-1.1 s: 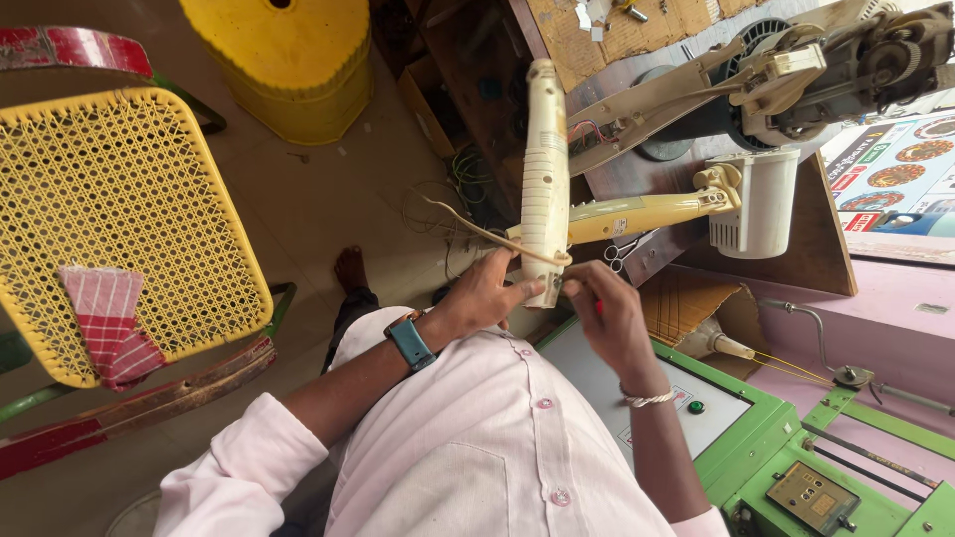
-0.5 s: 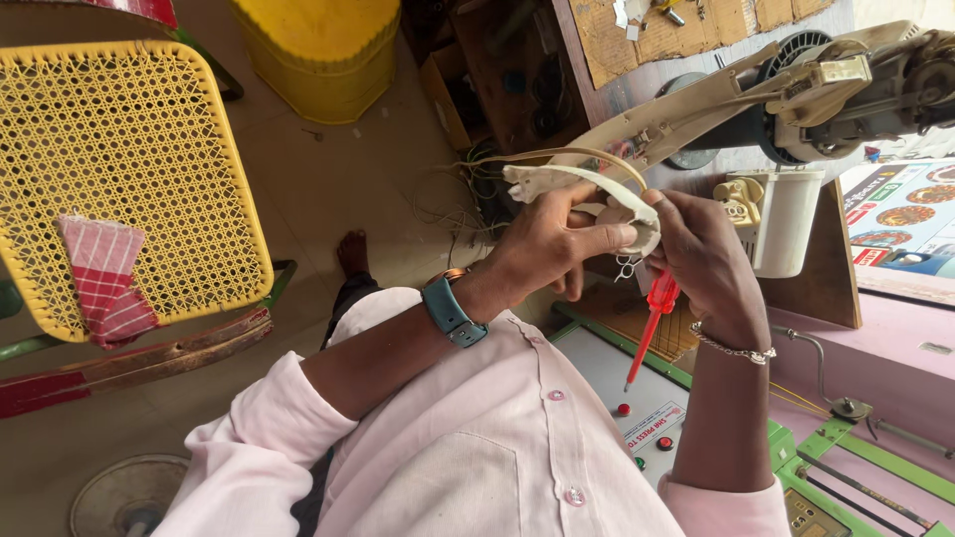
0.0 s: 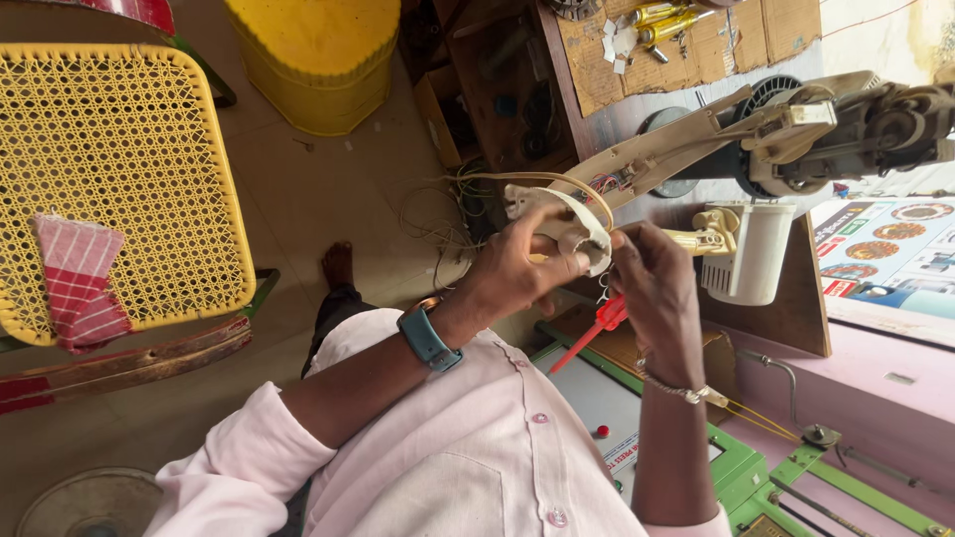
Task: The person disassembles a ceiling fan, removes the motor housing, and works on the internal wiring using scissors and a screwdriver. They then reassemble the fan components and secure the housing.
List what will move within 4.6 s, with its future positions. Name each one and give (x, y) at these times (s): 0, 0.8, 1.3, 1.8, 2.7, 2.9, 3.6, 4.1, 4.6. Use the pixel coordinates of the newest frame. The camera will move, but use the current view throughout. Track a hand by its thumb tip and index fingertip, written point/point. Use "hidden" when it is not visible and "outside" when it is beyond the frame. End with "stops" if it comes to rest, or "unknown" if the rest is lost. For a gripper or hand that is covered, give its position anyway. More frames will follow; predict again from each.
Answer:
white ribbed plastic fan housing with cord: (567, 216) (571, 213) (558, 243) (578, 241) (580, 255) (587, 249) (587, 259) stops
red screwdriver: (594, 328) (595, 305) (577, 316) (598, 348) (644, 331) (616, 385) (624, 374) (607, 397) (596, 402)
left hand: (583, 256)/(574, 208) (552, 275)/(608, 211) (552, 272)/(595, 241) (568, 306)/(607, 219) (574, 306)/(606, 223) (580, 323)/(618, 235) (583, 337)/(622, 284) (576, 345)/(615, 266) (543, 337)/(579, 264)
right hand: (612, 235)/(604, 251) (595, 268)/(591, 250) (593, 266)/(584, 258) (597, 278)/(598, 307) (624, 296)/(624, 291) (617, 292)/(602, 314) (612, 327)/(614, 318) (592, 323)/(585, 332) (586, 315)/(577, 330)

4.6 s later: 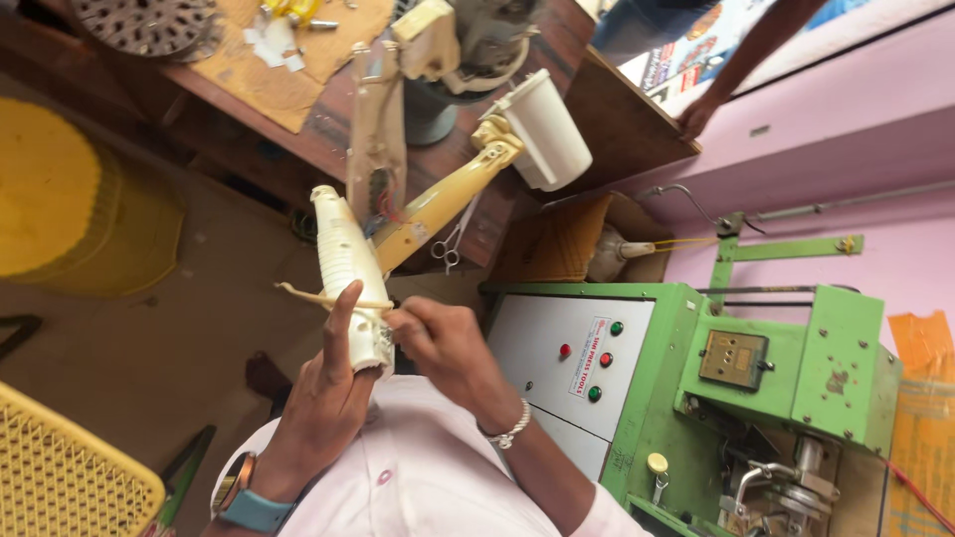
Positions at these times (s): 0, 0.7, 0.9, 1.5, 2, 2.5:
red screwdriver: (461, 379) (459, 390) (458, 392) (452, 381) (451, 369) (450, 357)
left hand: (372, 362)/(346, 280) (401, 360)/(366, 276) (401, 364)/(372, 277) (395, 356)/(362, 275) (400, 359)/(371, 278) (404, 363)/(378, 288)
right hand: (389, 318)/(402, 330) (423, 312)/(422, 320) (409, 319)/(420, 337) (407, 324)/(415, 334) (405, 326)/(420, 339) (451, 325)/(447, 314)

